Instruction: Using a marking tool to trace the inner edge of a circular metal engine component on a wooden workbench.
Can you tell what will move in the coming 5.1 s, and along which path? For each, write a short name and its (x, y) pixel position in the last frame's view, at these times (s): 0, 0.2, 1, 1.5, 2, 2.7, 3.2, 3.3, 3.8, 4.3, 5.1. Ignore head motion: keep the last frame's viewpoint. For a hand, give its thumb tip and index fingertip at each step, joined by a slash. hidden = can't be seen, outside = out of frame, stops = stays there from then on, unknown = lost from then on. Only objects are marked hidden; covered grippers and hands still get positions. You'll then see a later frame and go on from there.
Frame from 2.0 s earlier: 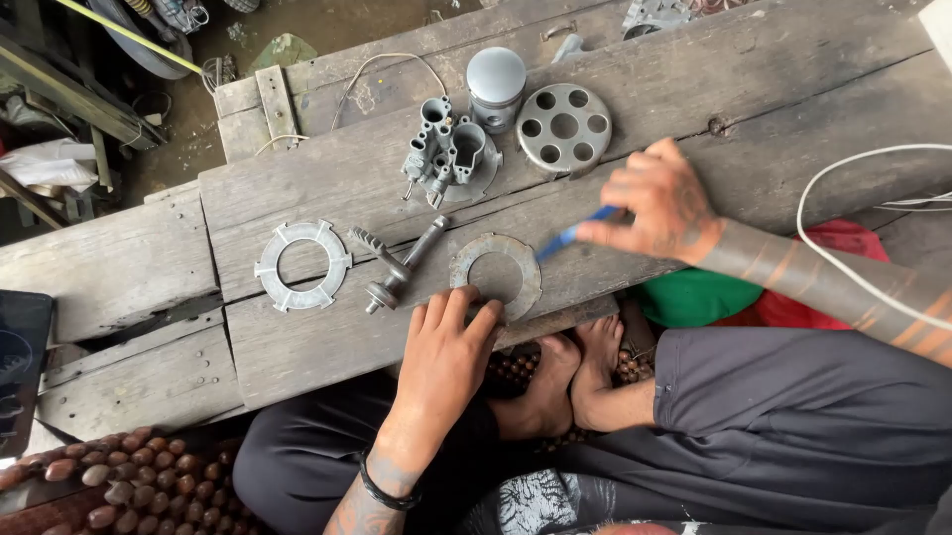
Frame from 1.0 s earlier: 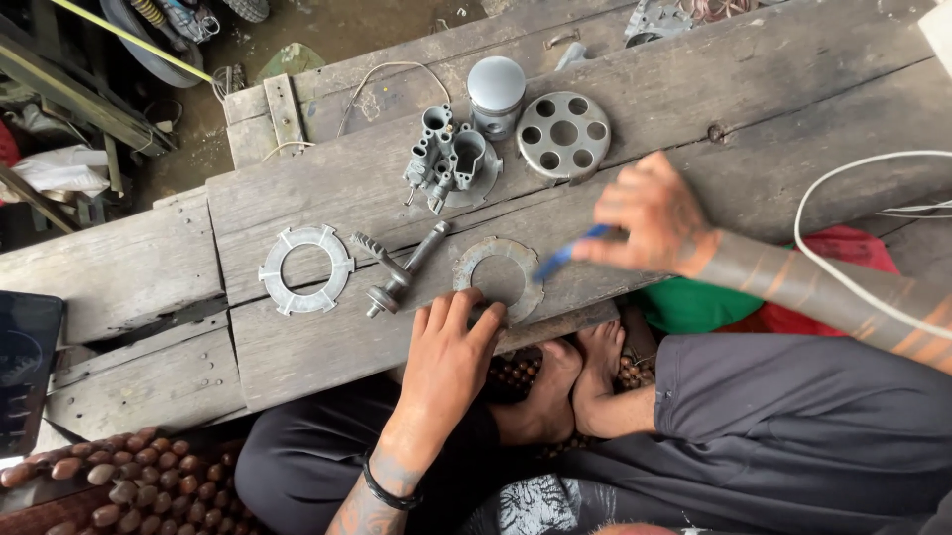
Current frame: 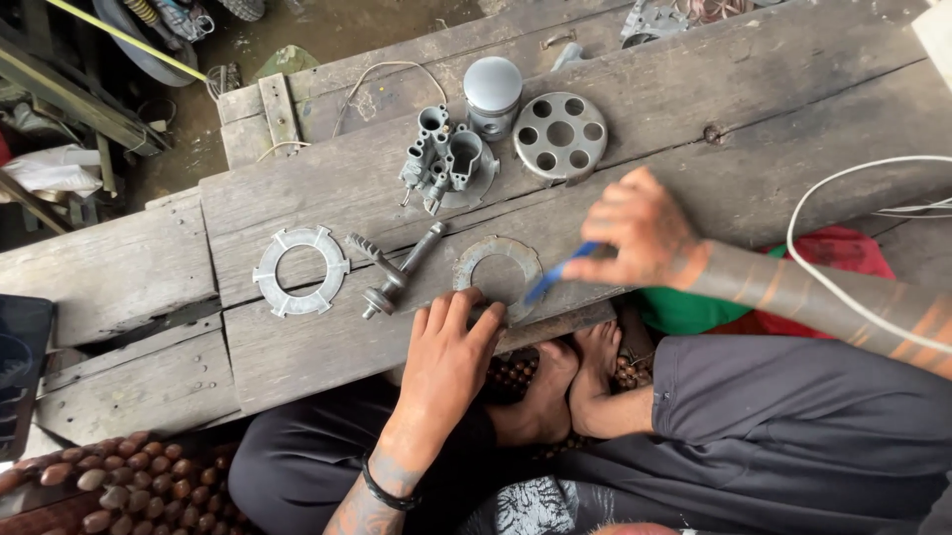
blue-handled tool: (558, 272) (556, 253) (564, 244) (551, 293) (573, 234) (574, 244) (564, 258) (579, 223) (557, 284) (566, 231) (566, 249)
right hand: (555, 274)/(604, 248) (556, 252)/(605, 230) (561, 245)/(612, 225) (546, 296)/(596, 262) (570, 235)/(623, 212) (569, 246)/(624, 223) (557, 257)/(607, 234) (577, 222)/(631, 205) (554, 282)/(604, 255) (561, 229)/(612, 211) (561, 250)/(615, 230)

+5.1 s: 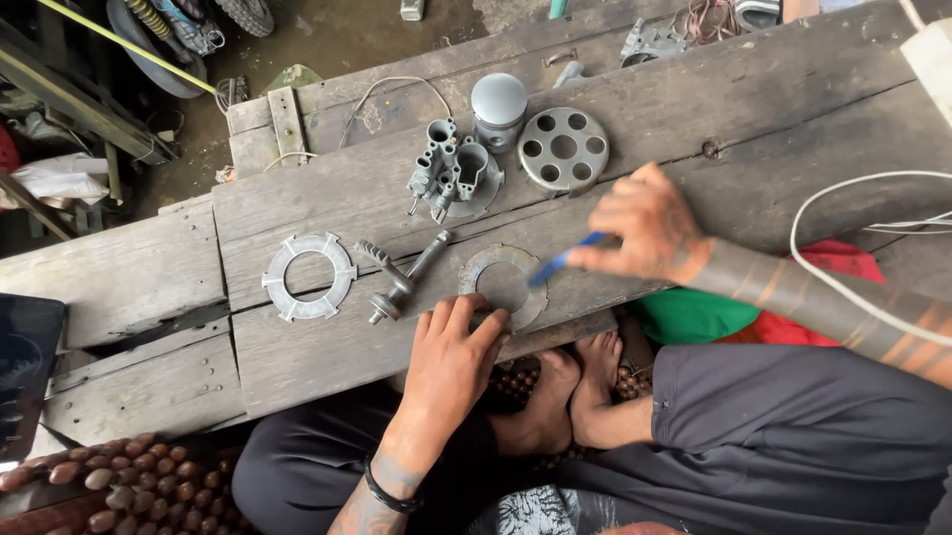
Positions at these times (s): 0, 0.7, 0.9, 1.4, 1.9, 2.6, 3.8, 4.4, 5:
blue-handled tool: (565, 257) (568, 276) (568, 252) (571, 257) (570, 248) (589, 225) (589, 205) (577, 212) (582, 222)
left hand: (509, 332)/(504, 318) (507, 345)/(502, 313) (510, 356)/(495, 297) (611, 511)/(613, 489) (591, 470)/(590, 461) (631, 455)/(624, 451) (581, 488)/(583, 479) (561, 479)/(550, 473) (494, 346)/(491, 319)
right hand: (560, 258)/(613, 240) (563, 274)/(612, 254) (567, 251)/(608, 231) (568, 261)/(605, 233) (564, 259)/(603, 222) (573, 230)/(637, 216) (573, 209)/(633, 197) (561, 219)/(629, 206) (563, 227)/(627, 211)

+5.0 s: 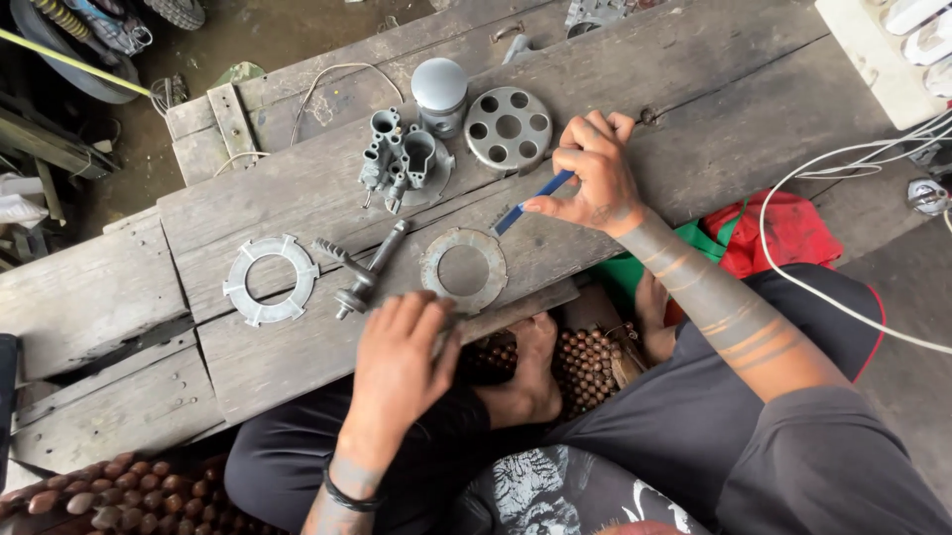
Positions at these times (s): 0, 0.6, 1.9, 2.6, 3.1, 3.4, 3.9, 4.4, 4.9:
blue-handled tool: (534, 201) (532, 201) (570, 231) (558, 228) (559, 246) (558, 251) (558, 239) (568, 212) (552, 255)
dull gray metal ring plate: (463, 270) (464, 270) (523, 229) (514, 250) stops
left hand: (461, 329)/(455, 304) (465, 311)/(456, 291) (536, 271)/(514, 251) (539, 298)/(503, 267) stops
right hand: (515, 207)/(576, 185) (514, 207)/(577, 184) (557, 235)/(611, 207) (543, 228)/(600, 206) (541, 251)/(600, 220) (540, 254)/(598, 222) (541, 239)/(598, 214) (552, 213)/(612, 192) (534, 258)/(590, 228)

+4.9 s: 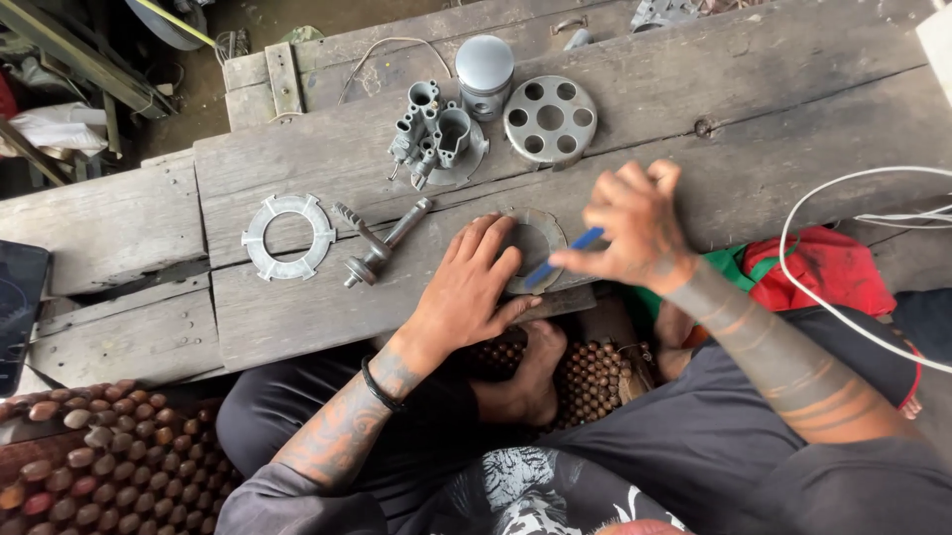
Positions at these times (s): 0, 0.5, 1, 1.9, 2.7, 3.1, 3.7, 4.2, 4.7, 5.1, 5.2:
blue-handled tool: (562, 257) (570, 252) (593, 218) (592, 227) (574, 264) (572, 259) (566, 269) (602, 224) (567, 269) (592, 230) (583, 243)
right hand: (543, 257)/(607, 235) (550, 253)/(615, 230) (574, 214)/(643, 204) (572, 224)/(640, 215) (555, 264)/(623, 242) (552, 261)/(617, 240) (550, 270)/(614, 245) (582, 224)/(653, 210) (547, 271)/(614, 243) (572, 229)/(640, 212) (564, 242)/(635, 221)

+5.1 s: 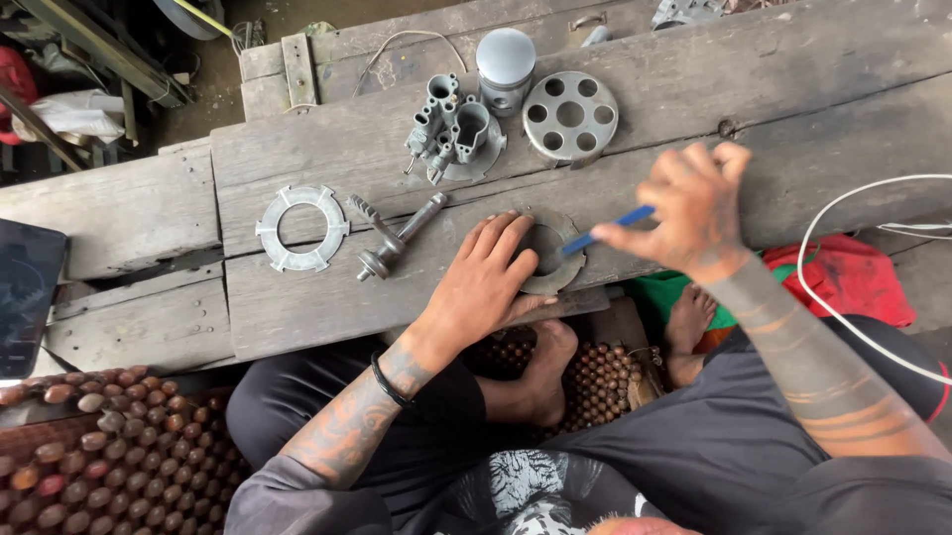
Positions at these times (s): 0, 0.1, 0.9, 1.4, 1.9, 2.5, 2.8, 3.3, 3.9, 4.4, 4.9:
blue-handled tool: (607, 229) (597, 243) (586, 272) (604, 242) (592, 254) (573, 282) (574, 283) (614, 221) (594, 241) (596, 247) (586, 256)
right hand: (587, 227)/(657, 212) (578, 241)/(652, 221) (567, 274)/(633, 249) (583, 240)/(653, 223) (571, 256)/(638, 234) (559, 276)/(629, 250) (551, 283)/(621, 256) (596, 218)/(666, 210) (580, 240)/(644, 222) (573, 248)/(648, 228) (568, 258)/(632, 235)

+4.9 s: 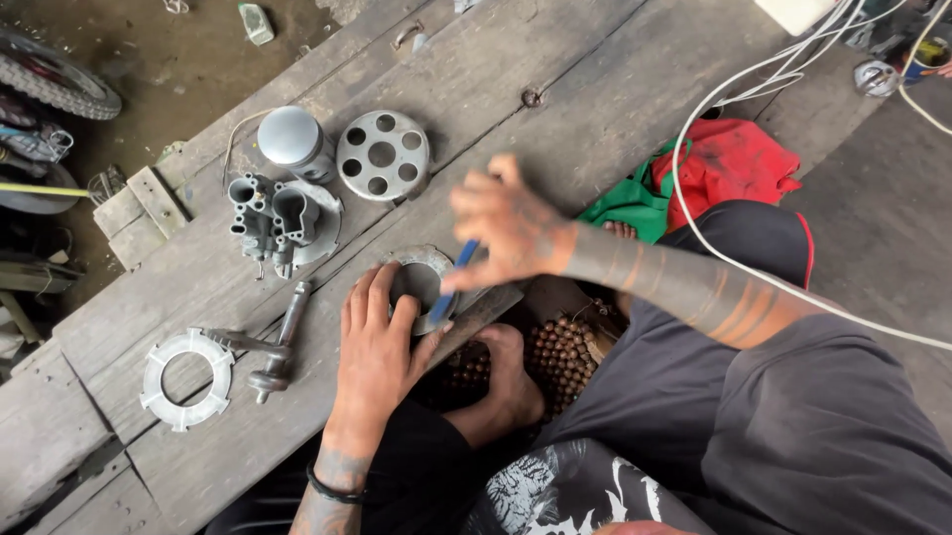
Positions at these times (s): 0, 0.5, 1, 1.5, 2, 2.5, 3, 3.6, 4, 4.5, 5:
blue-handled tool: (454, 281) (462, 264) (456, 309) (466, 229) (455, 293) (451, 260) (450, 305) (456, 280) (451, 303) (460, 246) (449, 299)
right hand: (437, 292)/(487, 243) (443, 273)/(499, 226) (436, 323)/(485, 262) (446, 235)/(499, 200) (436, 302)/(488, 248) (436, 263)/(489, 223) (428, 312)/(488, 260) (435, 290)/(490, 241) (430, 310)/(488, 259) (441, 252)/(499, 208) (432, 313)/(480, 252)

